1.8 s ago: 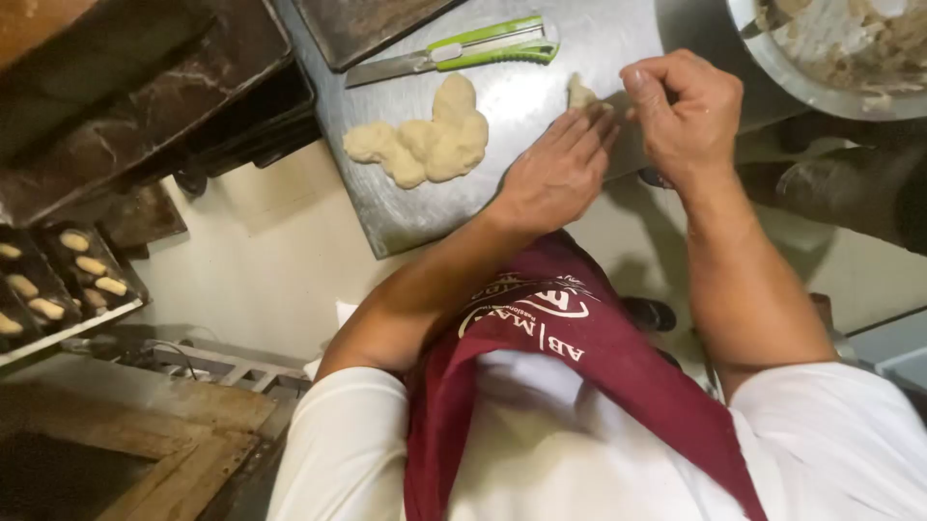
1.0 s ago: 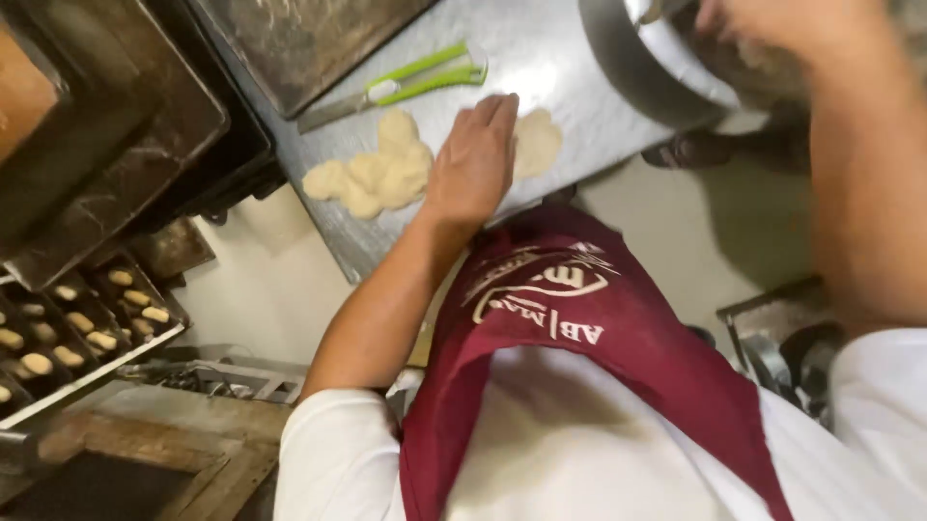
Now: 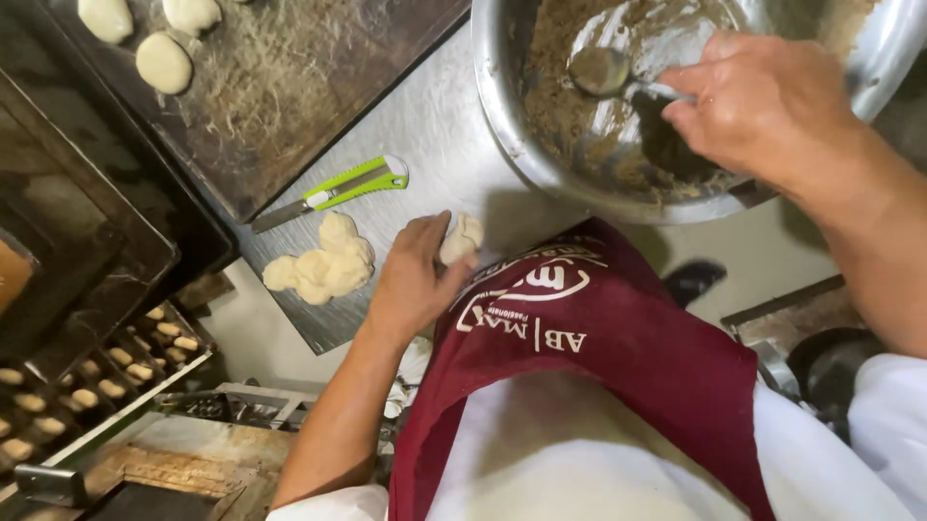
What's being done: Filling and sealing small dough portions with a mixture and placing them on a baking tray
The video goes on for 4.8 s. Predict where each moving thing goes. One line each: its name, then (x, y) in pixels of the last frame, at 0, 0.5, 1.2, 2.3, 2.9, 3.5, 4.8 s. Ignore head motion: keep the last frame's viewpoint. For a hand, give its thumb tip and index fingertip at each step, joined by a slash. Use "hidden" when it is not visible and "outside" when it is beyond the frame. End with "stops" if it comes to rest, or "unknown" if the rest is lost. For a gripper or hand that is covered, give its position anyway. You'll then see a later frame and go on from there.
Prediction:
metal spoon: (637, 84) (639, 98) (642, 124) (633, 135) (608, 158) stops
small dough portion: (461, 240) (463, 229) (448, 229) (467, 204) (408, 222) (462, 212) (433, 183)
left hand: (474, 258)/(445, 214) (450, 248)/(434, 244) (443, 229)/(431, 213) (410, 246)/(428, 201) (363, 263)/(367, 222) (443, 244)/(430, 207) (250, 313)/(222, 303)
right hand: (672, 101)/(664, 80) (618, 161)/(615, 132) (682, 158)/(667, 133) (673, 201)/(645, 180) (399, 250)/(397, 230) (461, 224)/(454, 230) (400, 207)/(386, 170)

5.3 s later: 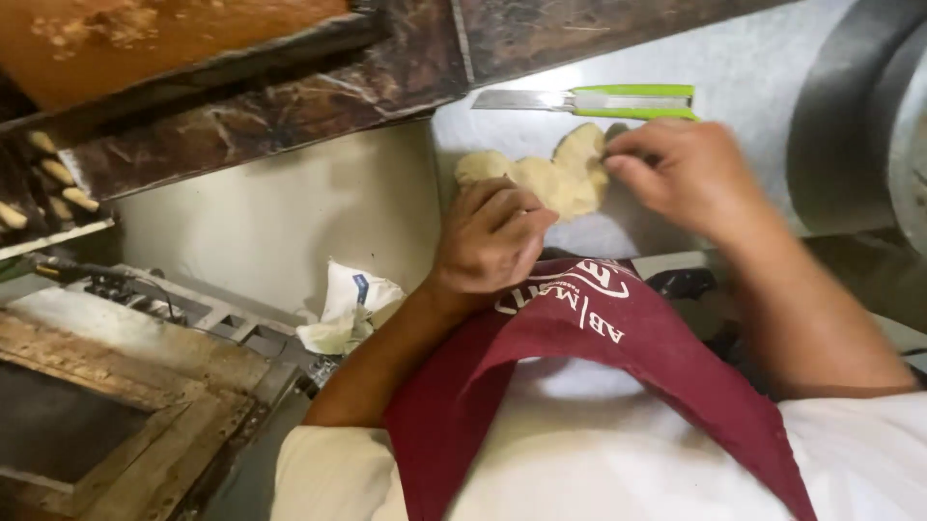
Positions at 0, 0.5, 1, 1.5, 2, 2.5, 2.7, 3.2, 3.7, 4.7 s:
small dough portion: (582, 148) (826, 118) (718, 220) (715, 219) (713, 219) (717, 227) (667, 192) (629, 121) outside (805, 155)
left hand: (535, 211)/(548, 215) (571, 231)/(599, 205) (703, 244)/(717, 219) (634, 257)/(668, 233) (695, 211)/(733, 174) (734, 226)/(701, 210) (677, 171)/(674, 171) (617, 134)/(619, 127) outside (788, 190)/(786, 137)
right hand: (609, 159)/(609, 142) outside (733, 190)/(745, 157) (685, 161)/(678, 149) outside outside outside outside outside (860, 173)/(860, 157)

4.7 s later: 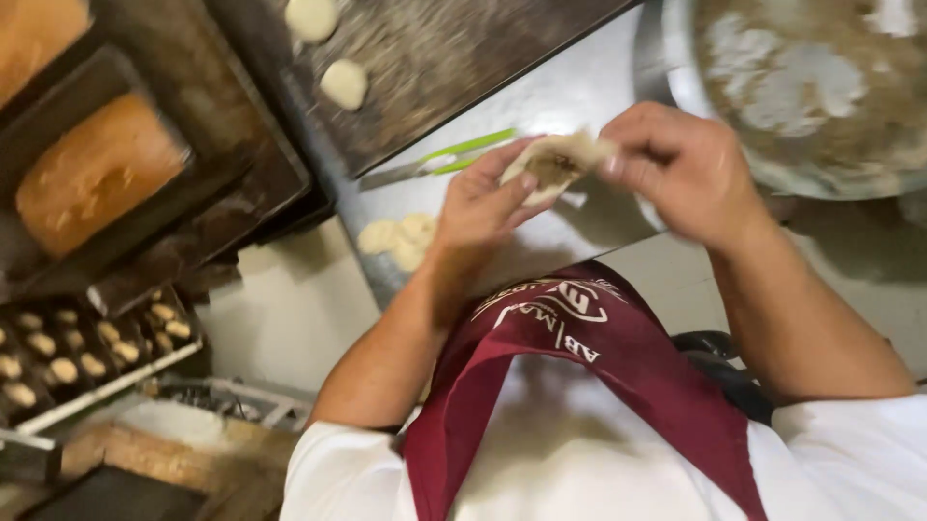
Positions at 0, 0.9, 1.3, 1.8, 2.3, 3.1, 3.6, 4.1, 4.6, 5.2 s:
small dough portion: (555, 164) (587, 193) (586, 191) (555, 117) hidden hidden hidden hidden hidden (403, 52)
small dough portion: (460, 219) (460, 219) (460, 219) (460, 219) (462, 220) (565, 208) (574, 227) (577, 200) (546, 206) (551, 178)
left hand: (541, 194)/(549, 154) (581, 197)/(575, 201) (568, 188)/(559, 146) (401, 261)/(395, 244) (439, 269)/(440, 258) (482, 254)/(472, 230) (477, 223)/(483, 220) (508, 255)/(505, 225) (535, 239)/(552, 224) (565, 261)/(559, 211)
right hand: (602, 165)/(600, 152) (599, 199)/(606, 152) (605, 176)/(591, 140) (527, 129)/(528, 94) (469, 234)/(461, 197) (589, 234)/(584, 197) (572, 228)/(566, 229) (599, 214)/(603, 207) (589, 216)/(578, 171) (614, 132)/(579, 128)

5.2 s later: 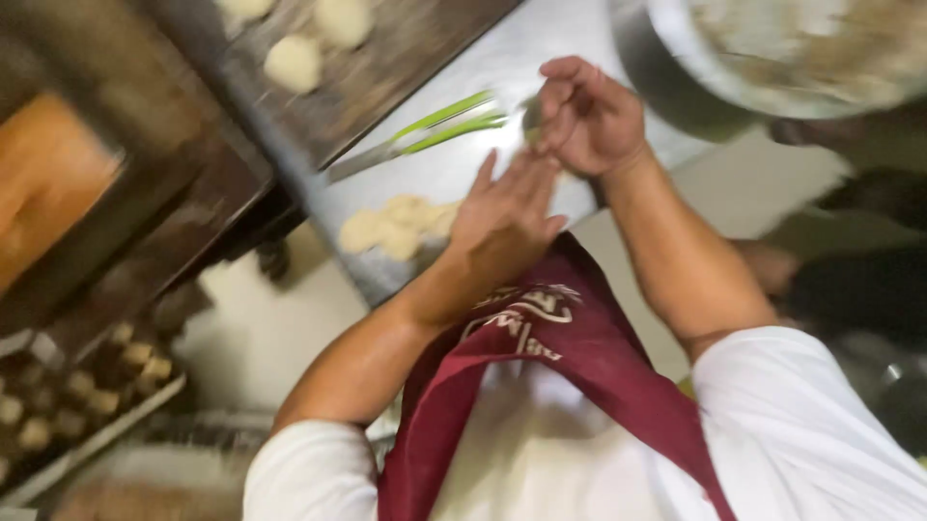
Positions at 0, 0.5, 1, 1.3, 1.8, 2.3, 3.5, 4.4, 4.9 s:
metal spoon: hidden (743, 52) outside (710, 22) (742, 41) (788, 31) (818, 47) stops
small dough portion: (533, 142) (563, 168) (546, 166) (613, 94) (652, 33) (691, 38) (604, 153) (605, 141) (624, 123)
left hand: (558, 230)/(546, 177) (543, 162)/(551, 127) (555, 153)/(550, 142) (623, 74)/(618, 80) (659, 54)/(652, 23) (663, 79)/(683, 22) (582, 127)/(616, 105) (553, 160)/(558, 158) (628, 165)/(599, 88)
right hand: (595, 81)/(557, 82) (823, 42)/(797, 31) (786, 26)/(763, 13) (801, 40)/(752, 13) (846, 75)/(833, 49) (866, 71)/(861, 22) (636, 144)/(625, 130) (670, 107)/(666, 102) (652, 132)/(644, 117)

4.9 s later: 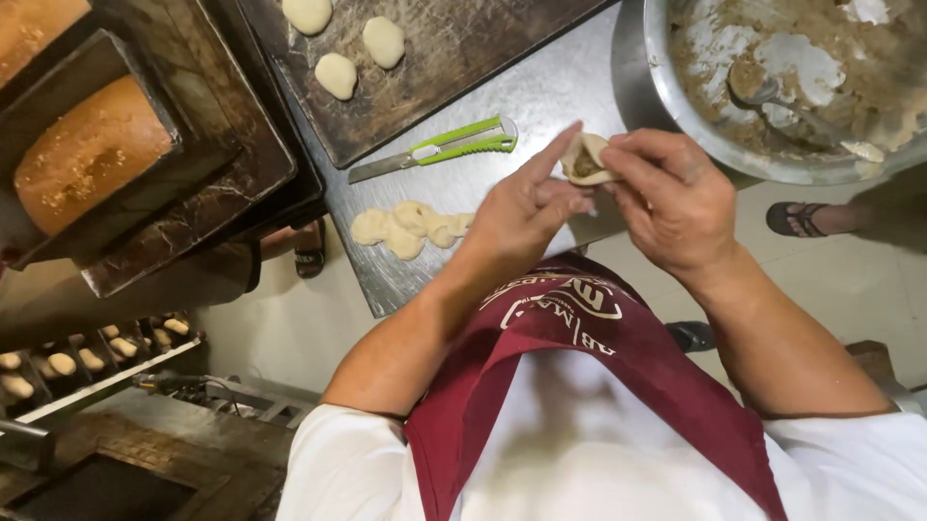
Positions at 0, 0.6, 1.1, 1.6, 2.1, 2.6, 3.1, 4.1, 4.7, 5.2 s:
small dough portion: (587, 159) (577, 180) (580, 190) (574, 177) (580, 179) (564, 177) (571, 176) outside hidden hidden
small dough portion: (446, 227) (446, 227) (446, 227) (446, 227) (446, 227) (446, 227) (446, 227) (446, 227) (442, 229) (553, 199)
left hand: (585, 197)/(571, 127) (579, 188)/(578, 164) (575, 194)/(577, 166) (562, 174)/(565, 175) (570, 176)/(575, 172) (555, 177)/(557, 139) (555, 173)/(557, 119) (333, 233)/(326, 211) (408, 249)/(416, 234) (488, 253)/(483, 226)
right hand: (608, 170)/(599, 156) (594, 178)/(586, 183) (593, 189)/(585, 173) (711, 224)/(708, 248) (600, 183)/(600, 180) (576, 168)/(568, 144) (604, 144)/(575, 135) (512, 34)/outside (452, 241)/(443, 215) (581, 198)/(585, 178)

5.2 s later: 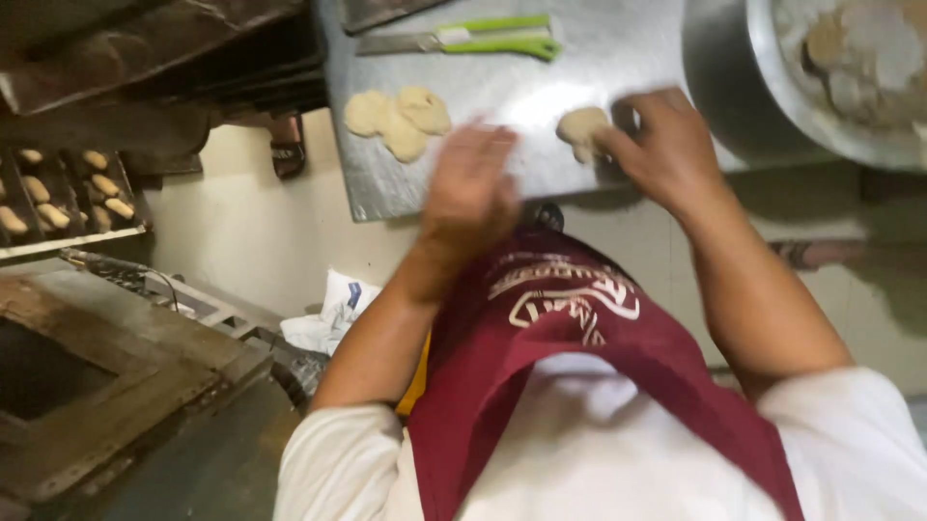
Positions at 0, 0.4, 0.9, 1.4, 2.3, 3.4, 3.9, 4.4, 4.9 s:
metal spoon: hidden hidden hidden (877, 49) (839, 11) (839, 75) (855, 33) stops
small dough portion: (584, 130) (548, 135) (565, 138) (581, 148) (720, 91) (746, 31) (619, 68) (606, 71) (590, 115)
left hand: (504, 169)/(507, 135) (579, 190)/(582, 155) (560, 165)/(549, 116) (567, 146)/(555, 137) (721, 95)/(726, 81) (714, 10)/(735, 13) (572, 108)/(595, 68) (598, 90)/(605, 36) (584, 119)/(583, 71)
right hand: (616, 135)/(626, 113) (580, 63)/(563, 52) (653, 111)/(625, 112) outside/(894, 78) (867, 87)/(841, 88) (901, 114)/(904, 75) (711, 16)/(703, 29) (638, 79)/(626, 72) (600, 122)/(604, 59)

